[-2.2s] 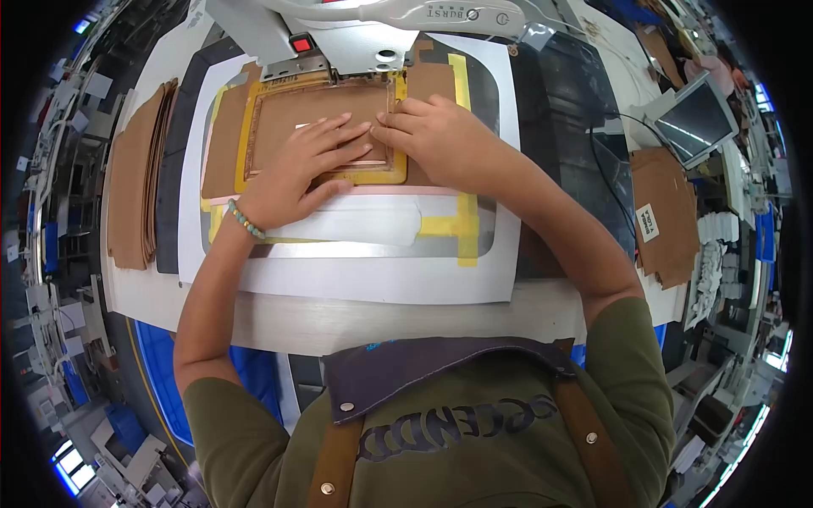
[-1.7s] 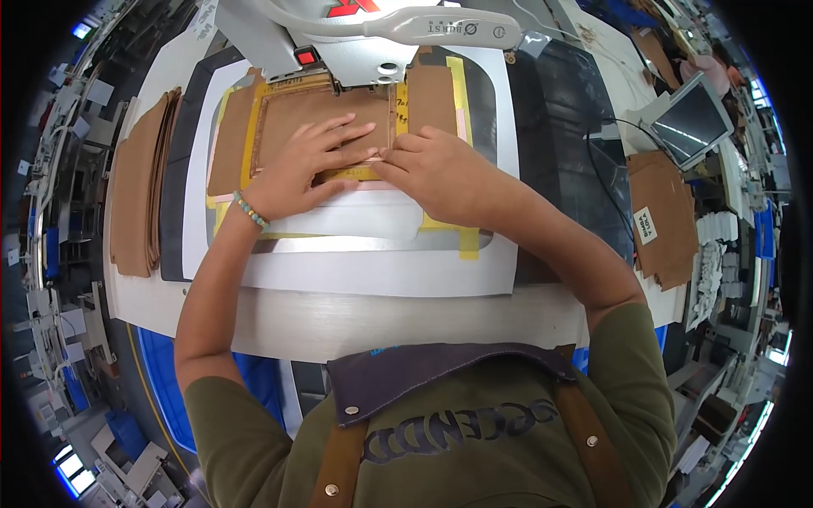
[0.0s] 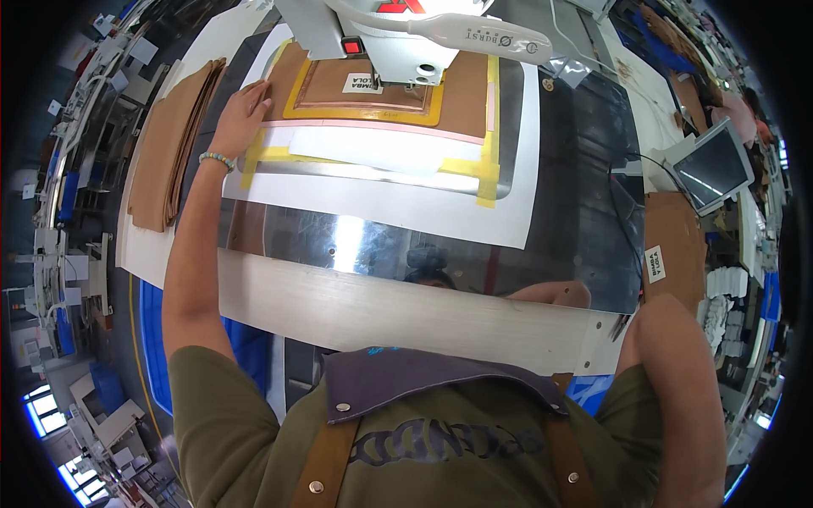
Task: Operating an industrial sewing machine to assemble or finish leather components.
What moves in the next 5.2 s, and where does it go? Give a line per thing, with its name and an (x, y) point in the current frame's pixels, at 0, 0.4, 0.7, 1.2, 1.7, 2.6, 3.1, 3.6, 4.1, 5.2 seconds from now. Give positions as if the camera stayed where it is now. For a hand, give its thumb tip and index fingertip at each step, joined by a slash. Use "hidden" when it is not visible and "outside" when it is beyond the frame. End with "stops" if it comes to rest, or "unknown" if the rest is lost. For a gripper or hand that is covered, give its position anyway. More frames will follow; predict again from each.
brown panel with labelled pocket: (371, 91) (397, 92) (439, 93) (463, 106) (186, 177) (210, 326) (202, 337) hidden hidden hidden
white backing sheet: (365, 150) (365, 150) (365, 150) (365, 150) (365, 150) (365, 150) (365, 150) (365, 150) (496, 162) (434, 151)
left hand: (266, 102)/(268, 83) (288, 100)/(291, 81) (332, 97)/(335, 85) (346, 107)/(350, 93) (114, 240)/(105, 219) (206, 339)/(184, 339) (152, 306)/(138, 300) (419, 198)/(427, 147) (435, 177)/(427, 144) (423, 173)/(413, 148)

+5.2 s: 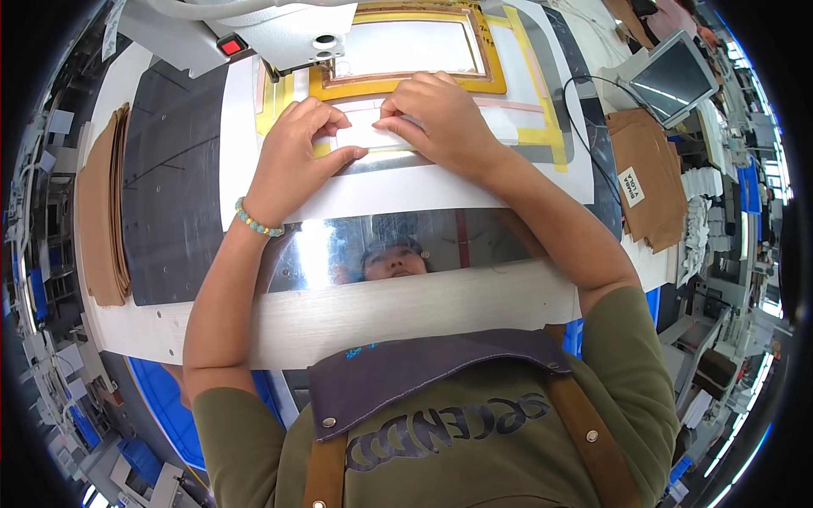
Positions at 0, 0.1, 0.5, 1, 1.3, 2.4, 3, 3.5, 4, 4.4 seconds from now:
white backing sheet: (363, 132) (363, 131) (364, 134) (425, 34) (372, 57) (412, 50) (412, 50) (384, 49) (392, 57) (398, 47)
left hand: (361, 154)/(343, 130) (361, 153)/(343, 131) (362, 154)/(339, 132) (304, 125)/(303, 107) (325, 142)/(310, 103) (331, 150)/(312, 100) (337, 153)/(313, 95) (341, 152)/(314, 100) (305, 143)/(284, 102) (118, 188)/(115, 190)
right hand: (380, 128)/(389, 118) (379, 128)/(387, 116) (381, 132)/(388, 125) (426, 38)/(419, 35) (389, 69)/(387, 67) (466, 67)/(462, 67) (472, 56)/(465, 61) (420, 54)/(416, 63) (421, 55)/(403, 50) (500, 57)/(484, 54)

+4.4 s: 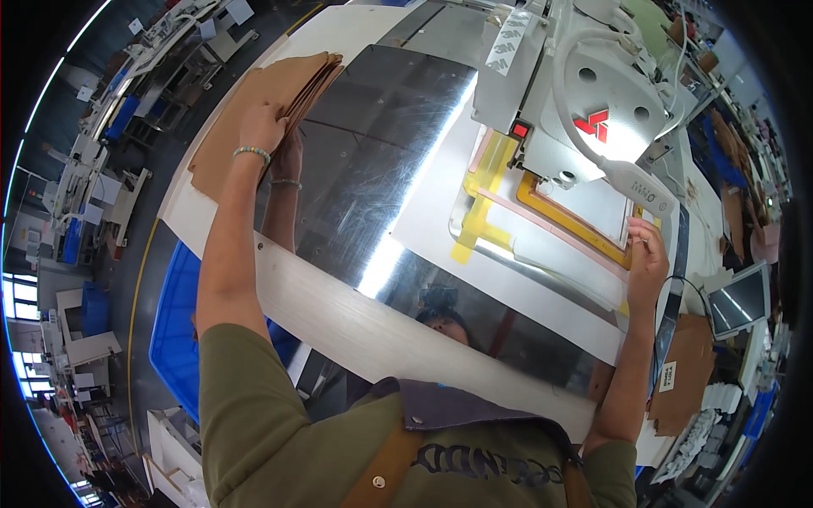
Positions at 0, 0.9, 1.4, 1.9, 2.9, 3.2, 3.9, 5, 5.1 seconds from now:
large brown panel: (244, 130) (250, 116) (340, 112) (426, 164) (605, 209) (614, 216) (606, 210) (621, 223) (621, 223)
left hand: (285, 115)/(280, 113) (269, 111)/(275, 107) (341, 147)/(365, 135) (341, 212)/(361, 194) (467, 194)/(497, 187) (464, 205)/(491, 185) (464, 210)/(487, 184) (437, 187)/(457, 167) (440, 187)/(460, 167)
right hand: (638, 239)/(630, 231) (633, 243)/(625, 237) (628, 247)/(620, 237) (486, 231)/(485, 226) (635, 289)/(637, 281) (626, 301)/(637, 285) (623, 300)/(639, 278) (649, 305)/(663, 290) (664, 314)/(676, 302)

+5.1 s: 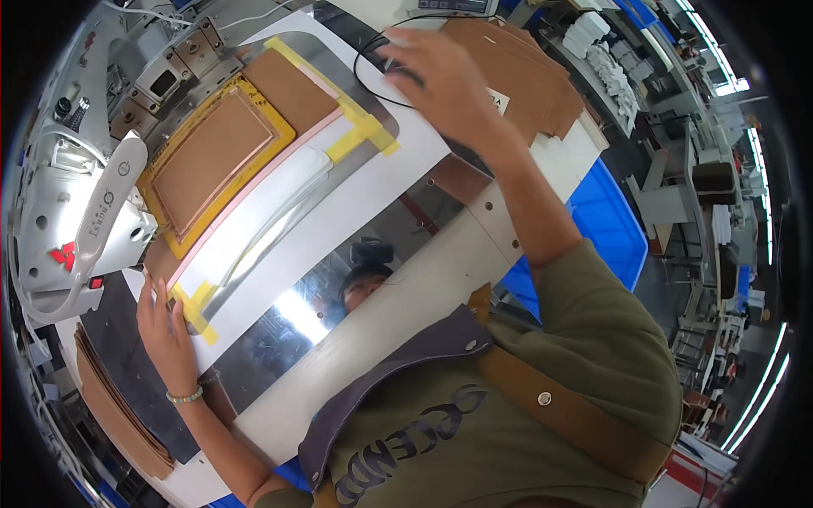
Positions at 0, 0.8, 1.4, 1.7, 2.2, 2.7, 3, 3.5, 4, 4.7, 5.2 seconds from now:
large brown panel: (213, 155) (213, 155) (213, 155) (213, 155) (213, 155) (213, 155) (213, 155) (213, 155) (222, 166) (227, 211) (226, 220)
small brown pocket piece with label: (511, 84) (354, 23) (212, 154) (210, 158) (211, 162) (223, 149) (217, 143) (214, 137) (229, 164) (244, 199) (245, 203)
left hand: (174, 302)/(161, 276) (183, 296)/(166, 270) (159, 278)/(148, 254) (164, 238)/(161, 225) (170, 214)/(170, 182) (167, 220)/(166, 201) (159, 208)/(163, 194) (160, 199)/(162, 187) (165, 208)/(168, 198) (166, 291)/(168, 275) (211, 282)/(207, 254)
right hand: (399, 87)/(397, 62) (367, 6)/outside (221, 139)/(209, 145) (215, 149)/(204, 155) (217, 161)/(202, 166) (226, 190)/(198, 215) (221, 190)/(196, 213) (209, 199)/(197, 214) (209, 193)/(199, 203) (217, 214)/(207, 225) (313, 151)/(287, 143)

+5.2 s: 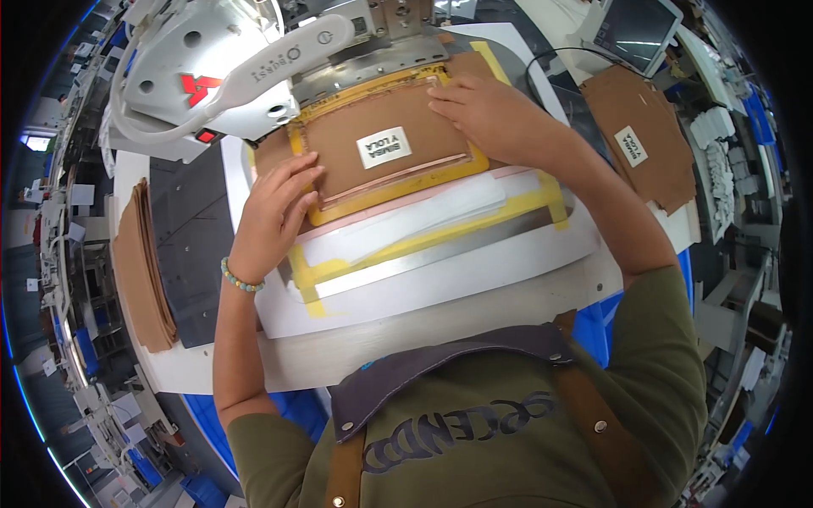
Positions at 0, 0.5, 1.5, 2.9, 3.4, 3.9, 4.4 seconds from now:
large brown panel: (381, 142) (373, 145) (332, 158) (234, 213) (226, 217) (233, 207) (227, 198)
small brown pocket piece with label: (381, 140) (374, 143) (335, 154) (229, 214) (222, 216) (230, 206) (222, 199)
left hand: (311, 197)/(319, 170) (333, 187)/(339, 149) (354, 177)/(353, 144) (308, 176)/(313, 149) (300, 224)/(304, 196) (313, 230)/(322, 198) (307, 210)/(318, 185)
right hand: (456, 123)/(434, 106) (459, 124)/(432, 104) (431, 123)/(405, 112) (454, 136)/(432, 130) (343, 158)/(315, 151) (354, 169)/(323, 159) (419, 134)/(395, 125)

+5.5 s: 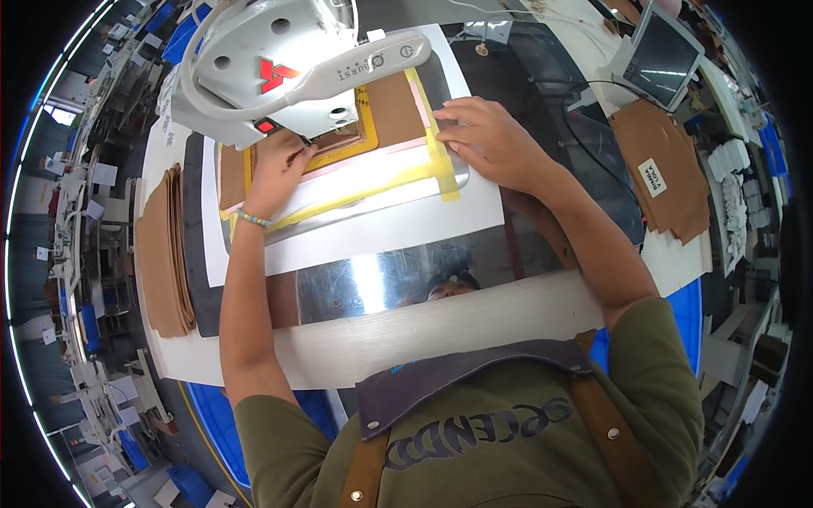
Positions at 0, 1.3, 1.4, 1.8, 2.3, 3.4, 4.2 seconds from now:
large brown panel: (318, 137) (382, 112) (401, 107) (416, 99) (223, 200) (254, 387) hidden
small brown pocket piece with label: (321, 137) (386, 109) (386, 109) (392, 95) (172, 258) hidden hidden
white backing sheet: (343, 184) (376, 186) (387, 181) (416, 168) (424, 170) (428, 146) (399, 112)
left hand: (314, 155)/(323, 143) (289, 159)/(284, 140) (302, 150)/(295, 138) (325, 138)/(309, 149) (168, 257)/(161, 251) (262, 393)/(254, 388) (354, 196)/(342, 162)
right hand: (457, 145)/(443, 138) (408, 198)/(389, 177) (409, 194)/(397, 171) (420, 182)/(417, 162) (424, 166)/(424, 159) (439, 139)/(431, 128) (418, 111)/(414, 110)

